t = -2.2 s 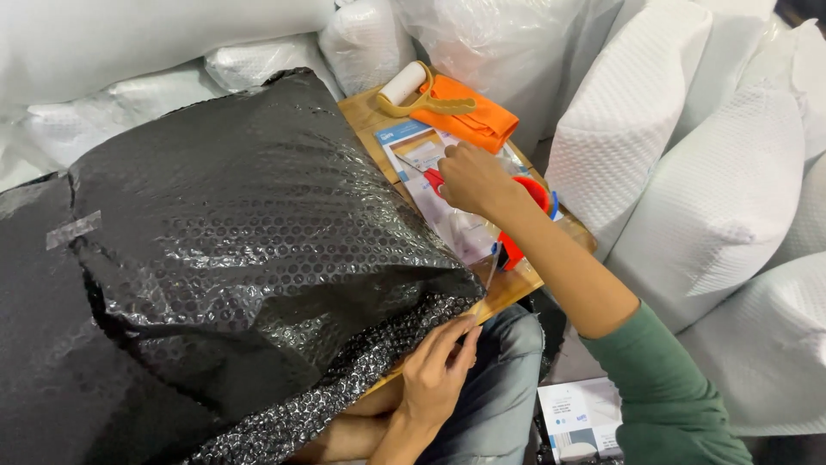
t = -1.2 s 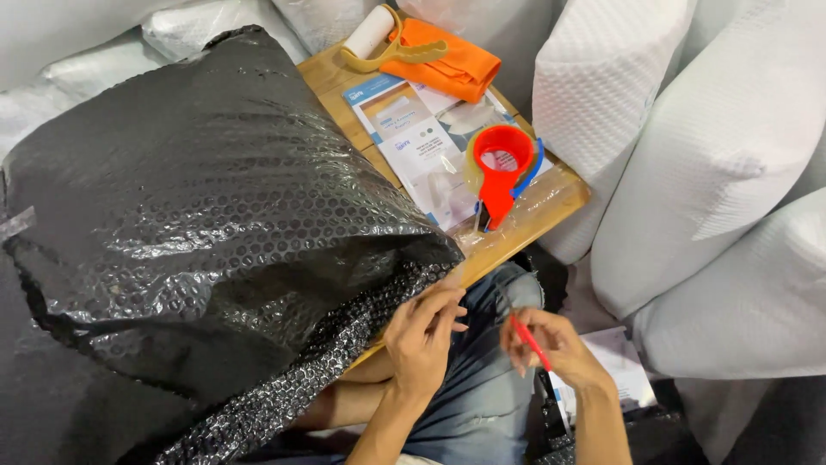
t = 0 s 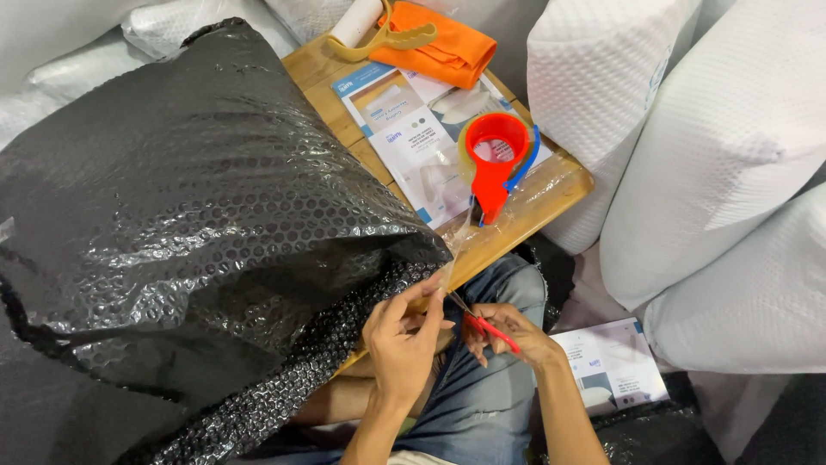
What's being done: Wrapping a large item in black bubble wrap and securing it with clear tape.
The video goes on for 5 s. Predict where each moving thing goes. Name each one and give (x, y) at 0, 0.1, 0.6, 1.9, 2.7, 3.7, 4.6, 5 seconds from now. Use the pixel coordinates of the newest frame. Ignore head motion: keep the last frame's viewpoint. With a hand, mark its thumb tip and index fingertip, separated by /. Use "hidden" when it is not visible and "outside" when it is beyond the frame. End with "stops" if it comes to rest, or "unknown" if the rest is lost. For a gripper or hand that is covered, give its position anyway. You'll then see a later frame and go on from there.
red-handled scissors: (480, 323) (479, 321) (475, 312) (470, 305) (471, 311) stops
left hand: (443, 301)/(435, 280) (443, 302)/(434, 281) (440, 302)/(432, 278) (438, 303)/(424, 298) (442, 304)/(428, 294) (442, 308)/(430, 293) (446, 312)/(414, 305) (442, 311)/(427, 302)
right hand: (489, 350)/(482, 339) (487, 349)/(479, 336) (479, 337)/(476, 327) (474, 334)/(482, 323) (479, 346)/(475, 322) (479, 336)/(480, 323) (492, 344)/(481, 327) (491, 343)/(481, 325)

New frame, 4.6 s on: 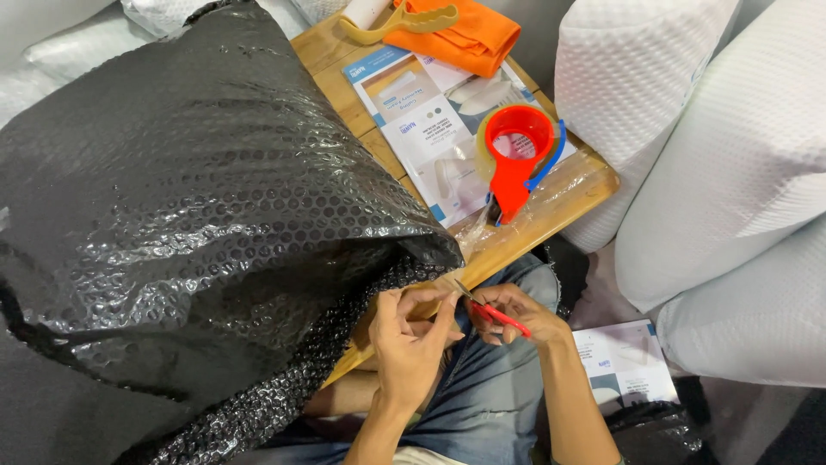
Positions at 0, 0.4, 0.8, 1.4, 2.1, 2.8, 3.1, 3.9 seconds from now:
red-handled scissors: (485, 310) (484, 309) (482, 308) (482, 304) (478, 304) (478, 303) (489, 313) (481, 328)
piece of clear tape: hidden hidden hidden hidden (449, 287) (448, 289) (489, 338) (534, 163)
left hand: (456, 310)/(423, 302) (452, 309)/(436, 300) (449, 309)/(438, 297) (451, 308)/(437, 299) (452, 308)/(439, 298) (454, 310)/(442, 294) (485, 356)/(479, 339) (524, 157)/(536, 169)
right hand: (502, 343)/(491, 324) (502, 342)/(491, 323) (495, 341)/(487, 324) (484, 333)/(486, 321) (480, 332)/(485, 319) (476, 330)/(484, 322) (494, 354)/(490, 327) (477, 368)/(493, 334)

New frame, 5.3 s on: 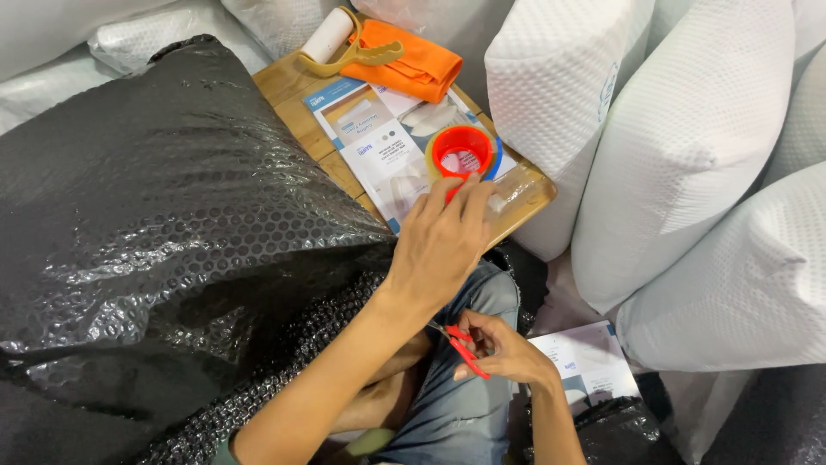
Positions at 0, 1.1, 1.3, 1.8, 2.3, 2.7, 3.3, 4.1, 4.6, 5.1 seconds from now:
red-handled scissors: (454, 338) (478, 329) (469, 322) (471, 311) (464, 297) (462, 298) stops
left hand: (479, 219)/(490, 187) (417, 286)/(417, 284) (422, 283)/(419, 283) (427, 284)/(423, 276) (425, 285)/(420, 281) (420, 289)/(425, 287) (419, 288)/(424, 296) (415, 288)/(420, 297) (419, 289)/(423, 292) (421, 292)/(426, 289)
right hand: (458, 380)/(468, 349) (486, 367)/(485, 341) (479, 356)/(475, 334) (487, 337)/(480, 331) (482, 325)/(472, 314) (474, 332)/(477, 311) (470, 323)/(476, 311) (473, 330)/(476, 313) (472, 333)/(474, 313) (466, 327)/(471, 312)

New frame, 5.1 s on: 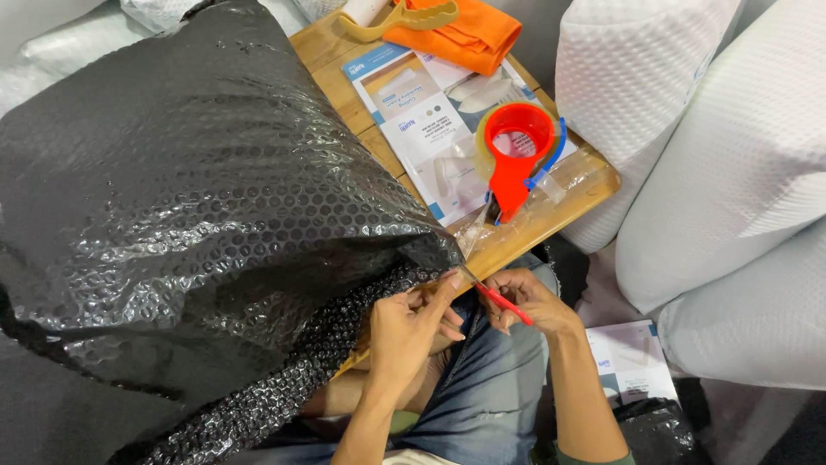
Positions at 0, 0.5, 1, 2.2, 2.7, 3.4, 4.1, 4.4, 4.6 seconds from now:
red-handled scissors: (492, 294) (493, 294) (490, 293) (526, 323) (422, 124) (411, 128) stops
piece of clear tape: (457, 276) (458, 277) (458, 278) (455, 383) (385, 378) (434, 408) (577, 188) (570, 142) (559, 143)
left hand: (457, 288)/(461, 284) (458, 285)/(462, 295) (459, 286)/(462, 291) (451, 389)/(446, 380) (373, 387)/(371, 371) (423, 396)/(397, 388) (458, 375)/(432, 371) (445, 389)/(422, 387) (439, 388)/(419, 388)
right hand: (499, 325)/(503, 309) (495, 324)/(504, 311) (491, 321)/(506, 311) (550, 347)/(567, 345) (427, 146)/(455, 123) (465, 375)/(446, 351) (591, 198)/(592, 185) (591, 140)/(604, 143) (576, 140)/(593, 147)

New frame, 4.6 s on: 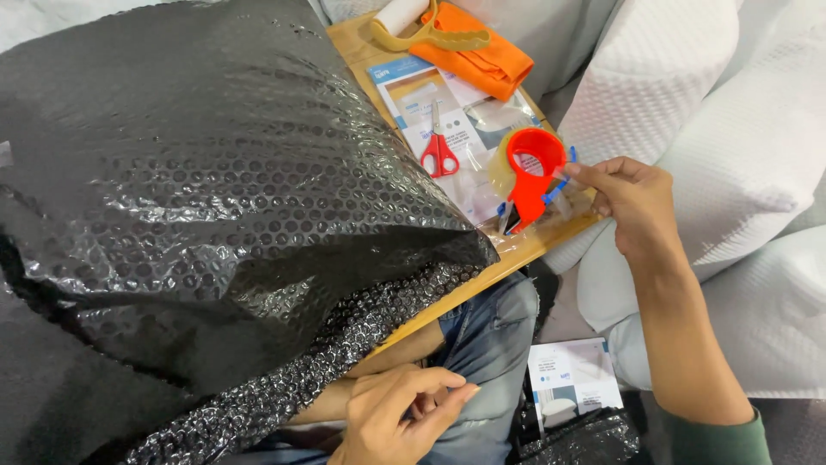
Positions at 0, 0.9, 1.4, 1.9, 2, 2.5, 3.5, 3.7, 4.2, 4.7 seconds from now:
black bubble-wrapped package: (181, 220) (181, 220) (181, 220) (198, 247) (196, 250) (172, 250) (233, 133) (217, 142) (116, 197) (115, 189)
left hand: (469, 388)/(454, 387) outside (91, 449)/(62, 390) (132, 445)/(79, 382) (93, 450)/(61, 408) outside outside outside outside outside
right hand: (578, 172)/(592, 179) (588, 183)/(586, 203) (291, 340)/(242, 346) (237, 377)/(258, 390) (238, 388)/(243, 391) (95, 316)/(5, 266) (332, 207)/(285, 184) (303, 240)/(265, 229) (243, 292)/(226, 260) (237, 313)/(185, 289)

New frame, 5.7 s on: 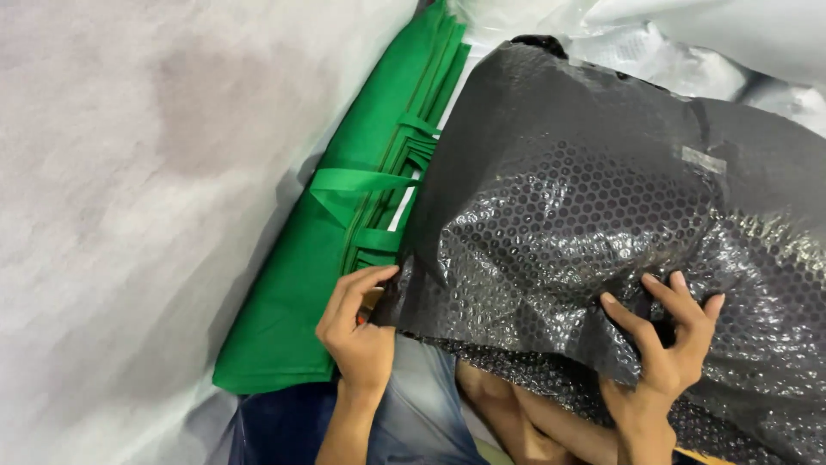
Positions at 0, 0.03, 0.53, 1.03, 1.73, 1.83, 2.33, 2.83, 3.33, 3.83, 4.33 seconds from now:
black bubble-wrapped package: (645, 239) (648, 241) (689, 278) (688, 288) (693, 293) (692, 291) (676, 284) (680, 277) (667, 275) (666, 270) (673, 278)
left hand: (400, 291)/(392, 270) (403, 291)/(395, 272) (427, 302)/(431, 273) (453, 299)/(453, 284) (486, 318)/(469, 276) (480, 306)/(468, 271) (463, 293)/(463, 273) (482, 325)/(462, 295) (449, 295)/(426, 287) (449, 278)/(424, 288) (446, 285)/(455, 275)
right hand: (587, 326)/(607, 303) (587, 326)/(607, 303) (585, 339)/(607, 306) (626, 346)/(625, 319) (621, 360)/(634, 346) (621, 362)/(639, 346) (594, 352)/(602, 341) (606, 360)/(596, 335) (597, 366)/(589, 339) (580, 356)/(581, 329) (584, 341)/(586, 328)

